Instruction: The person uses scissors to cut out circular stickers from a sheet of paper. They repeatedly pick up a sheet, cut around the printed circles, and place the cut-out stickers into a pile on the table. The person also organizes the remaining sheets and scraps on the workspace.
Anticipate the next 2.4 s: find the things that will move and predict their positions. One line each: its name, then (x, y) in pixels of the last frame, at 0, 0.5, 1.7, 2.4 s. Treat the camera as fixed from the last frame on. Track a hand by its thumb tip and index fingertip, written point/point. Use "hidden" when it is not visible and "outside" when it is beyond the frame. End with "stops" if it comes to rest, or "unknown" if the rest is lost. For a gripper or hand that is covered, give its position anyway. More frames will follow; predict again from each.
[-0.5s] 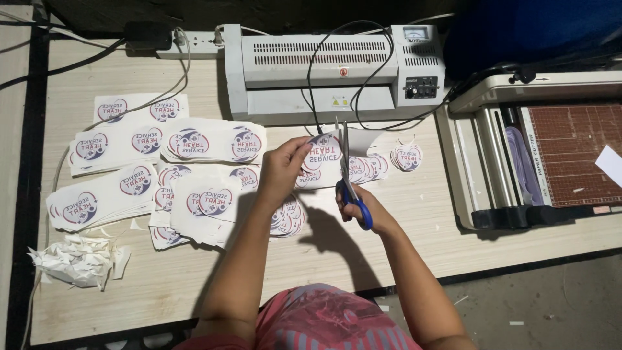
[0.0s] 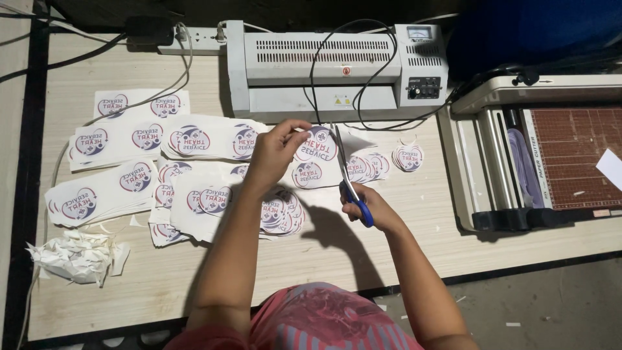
left hand: (307, 135)/(308, 127) (299, 131)/(299, 117) (312, 141)/(313, 142) (313, 142)/(314, 145)
right hand: (340, 208)/(343, 201) (343, 206)/(343, 199) (353, 209)/(340, 197) (346, 207)/(340, 198)

